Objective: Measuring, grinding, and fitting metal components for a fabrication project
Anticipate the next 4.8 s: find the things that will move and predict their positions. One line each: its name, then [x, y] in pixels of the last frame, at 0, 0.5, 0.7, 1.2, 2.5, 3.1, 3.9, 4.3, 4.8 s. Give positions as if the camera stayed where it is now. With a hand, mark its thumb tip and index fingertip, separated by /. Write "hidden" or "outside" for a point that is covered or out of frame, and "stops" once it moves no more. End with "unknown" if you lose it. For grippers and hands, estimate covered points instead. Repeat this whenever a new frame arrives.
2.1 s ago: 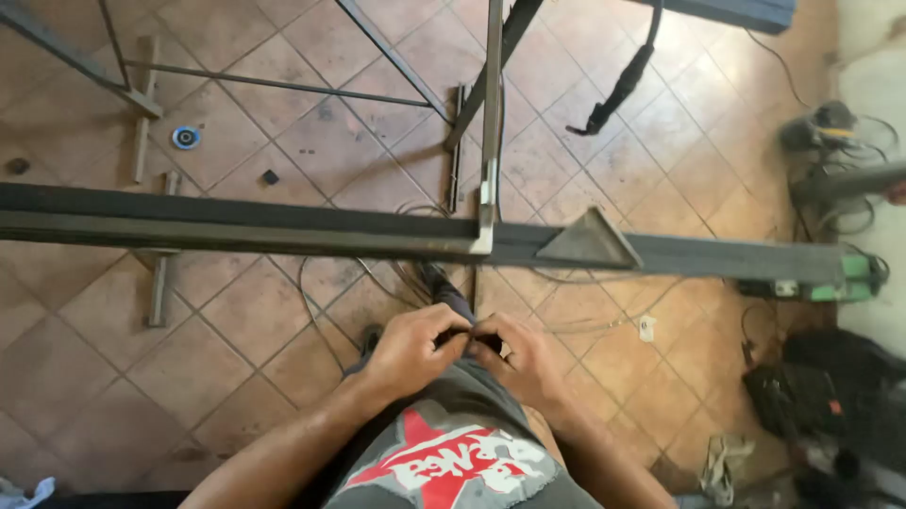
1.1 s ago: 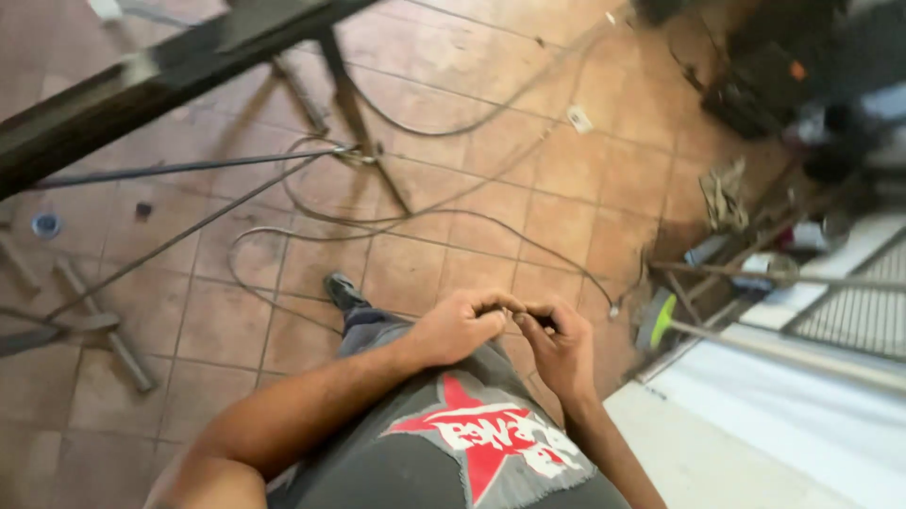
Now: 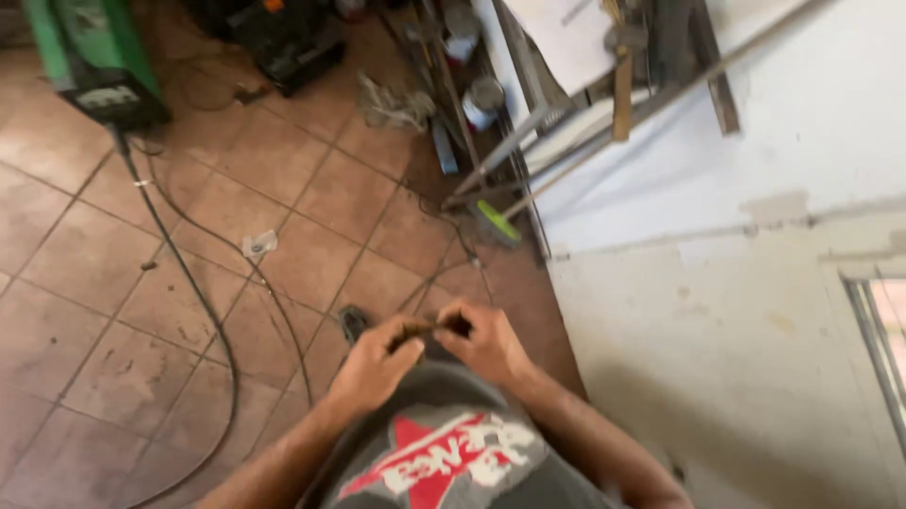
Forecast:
left hand: [416, 344]/[430, 330] [394, 124]/[402, 124] [395, 12]/[398, 12] outside outside outside outside outside outside
right hand: [438, 333]/[441, 325] [409, 97]/[419, 101] outside outside outside outside outside outside outside

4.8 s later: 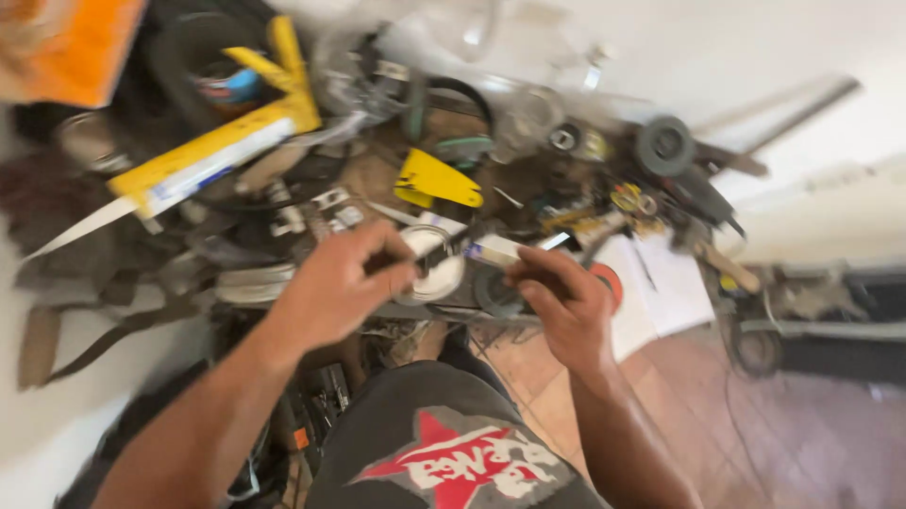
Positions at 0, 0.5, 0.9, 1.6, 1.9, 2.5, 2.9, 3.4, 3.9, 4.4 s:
dark metal barrel hinge: [444, 250] [576, 336] [687, 372] [769, 419] [777, 428] [789, 421] [788, 416] [782, 410] [792, 412] [790, 416]
left hand: [418, 274]/[410, 266] [550, 365]/[556, 325] [679, 388]/[682, 355] [764, 433]/[777, 408] [791, 452]/[780, 414] [787, 440]/[778, 415] [800, 434]/[792, 412] [774, 413]/[777, 397] [788, 417]/[794, 397] [776, 402]/[777, 378]
right hand: [519, 285]/[521, 253] [599, 343]/[605, 323] [701, 382]/[707, 362] [776, 429]/[769, 408] [790, 437]/[786, 420] [815, 433]/[810, 418] [799, 434]/[785, 418] [805, 432]/[791, 421] [803, 433]/[793, 416] [810, 462]/[789, 421]

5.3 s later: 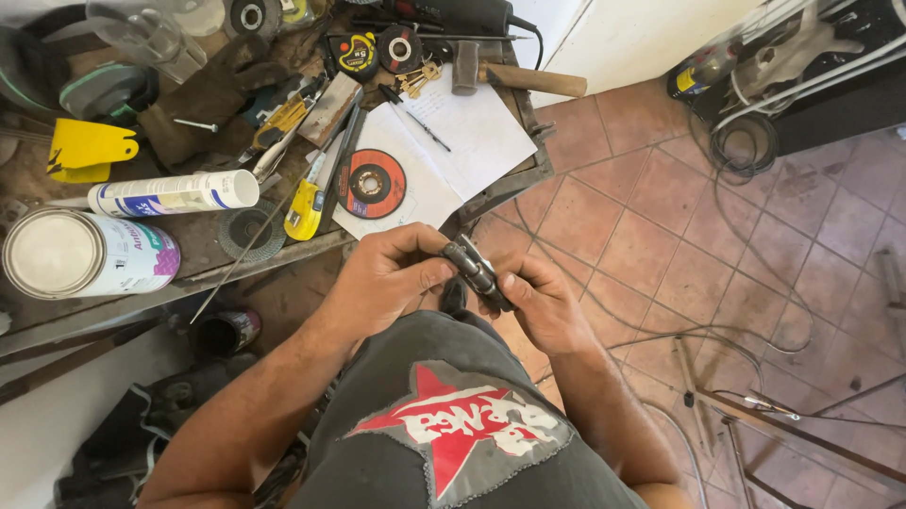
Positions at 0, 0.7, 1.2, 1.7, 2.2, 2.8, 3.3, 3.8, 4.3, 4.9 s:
dark metal barrel hinge: [476, 270] [471, 276] [468, 263] [468, 280] [438, 277] [415, 234] [489, 160] [481, 152] [473, 151] [455, 150]
left hand: [453, 262]/[457, 253] [452, 266]/[462, 251] [437, 256]/[441, 242] [457, 293]/[470, 259] [437, 283]/[444, 264] [405, 231]/[419, 234] [498, 159]/[499, 158] [477, 159]/[471, 151] [471, 162]/[464, 151] [459, 154]/[451, 143]
right hand: [499, 272]/[485, 279] [512, 270]/[500, 269] [519, 280]/[510, 268] [507, 269]/[500, 265] [473, 269]/[470, 275] [448, 230]/[443, 218] [514, 159]/[506, 141] [500, 142]/[498, 134] [490, 140]/[486, 135] [490, 145]/[484, 131]

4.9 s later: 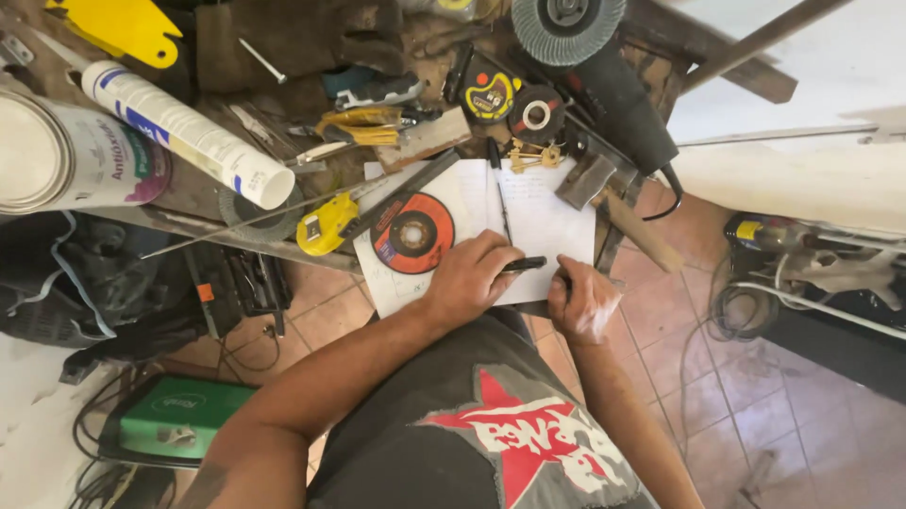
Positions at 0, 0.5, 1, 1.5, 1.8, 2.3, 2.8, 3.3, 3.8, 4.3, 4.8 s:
dark metal barrel hinge: [520, 264] [528, 262] [522, 261] [525, 263] [523, 265] [523, 266] [523, 266] [523, 258] [575, 370] outside outside
left hand: [520, 270]/[521, 255] [518, 272]/[522, 255] [515, 270]/[521, 250] [516, 274]/[528, 249] [520, 275]/[527, 250] [520, 275]/[521, 252] [523, 277]/[522, 252] [525, 274]/[530, 246] [561, 370]/[574, 349] outside outside
right hand: [554, 278]/[559, 257] [550, 271]/[553, 259] [545, 272]/[550, 262] [549, 267]/[555, 259] [547, 269]/[553, 260] [548, 272]/[553, 264] [548, 271]/[553, 263] [548, 275]/[560, 263] [607, 405]/[620, 388] outside outside

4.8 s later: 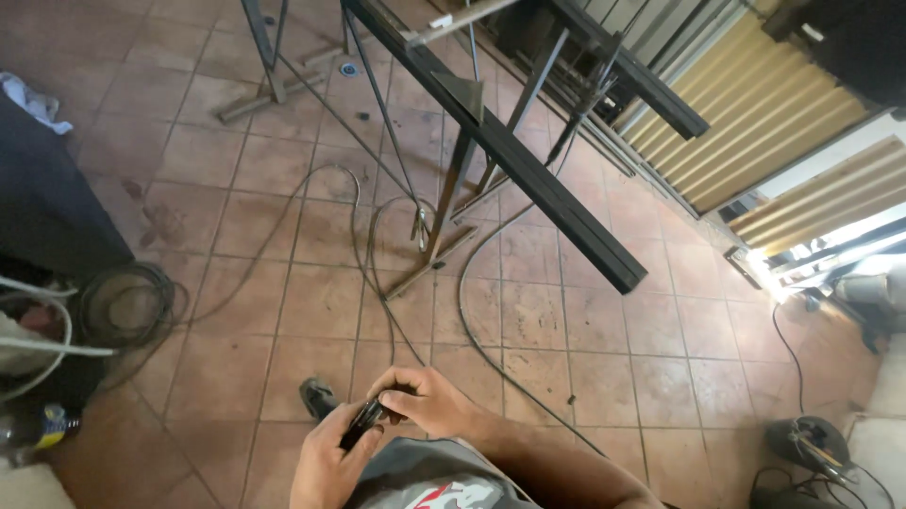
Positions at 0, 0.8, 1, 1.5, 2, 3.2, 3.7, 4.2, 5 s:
dark metal barrel hinge: [362, 421] [207, 102] [222, 39] outside outside outside stops
left hand: [374, 428]/[374, 408] [212, 107]/[225, 108] [226, 41]/[237, 47] outside outside outside outside stops
right hand: [380, 395]/[370, 401] [231, 103]/[227, 90] [242, 39]/[242, 32] outside outside outside outside outside outside

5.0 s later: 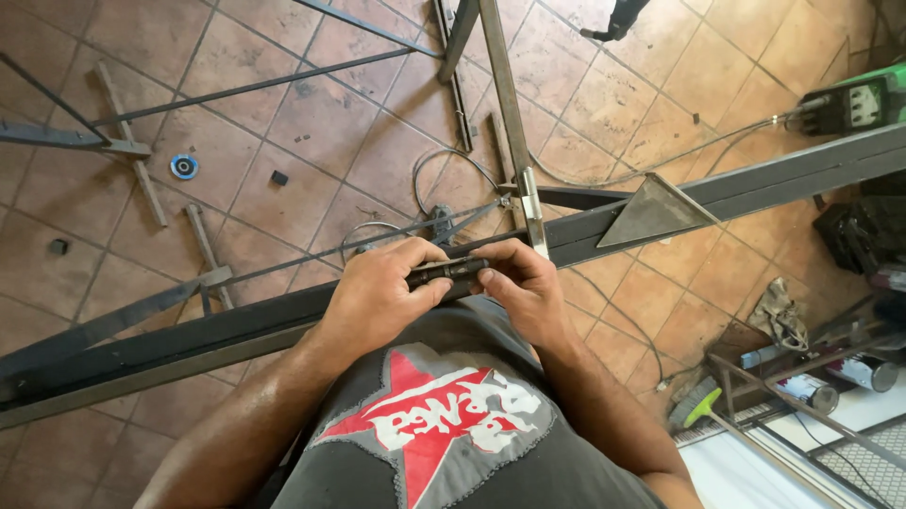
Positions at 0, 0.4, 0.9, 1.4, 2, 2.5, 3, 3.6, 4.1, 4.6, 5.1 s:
dark metal barrel hinge: [447, 271] [448, 269] [446, 268] [446, 270] [448, 271] [454, 270] [457, 263] [459, 266] [472, 266] [501, 304] [579, 456]
left hand: [446, 283]/[449, 259] [446, 278]/[445, 251] [450, 279]/[446, 253] [449, 281]/[446, 256] [452, 282]/[449, 260] [452, 281]/[451, 255] [447, 274]/[444, 233] [445, 273]/[444, 253] [446, 261]/[455, 248] [496, 315]/[490, 302] [577, 480]/[580, 451]
right hand: [480, 273]/[475, 253] [483, 270]/[476, 251] [481, 268]/[475, 250] [478, 270]/[473, 253] [484, 275]/[479, 257] [490, 268]/[483, 252] [508, 260]/[501, 246] [483, 280]/[487, 249] [489, 268]/[487, 256] [511, 313]/[515, 305] [576, 462]/[585, 457]

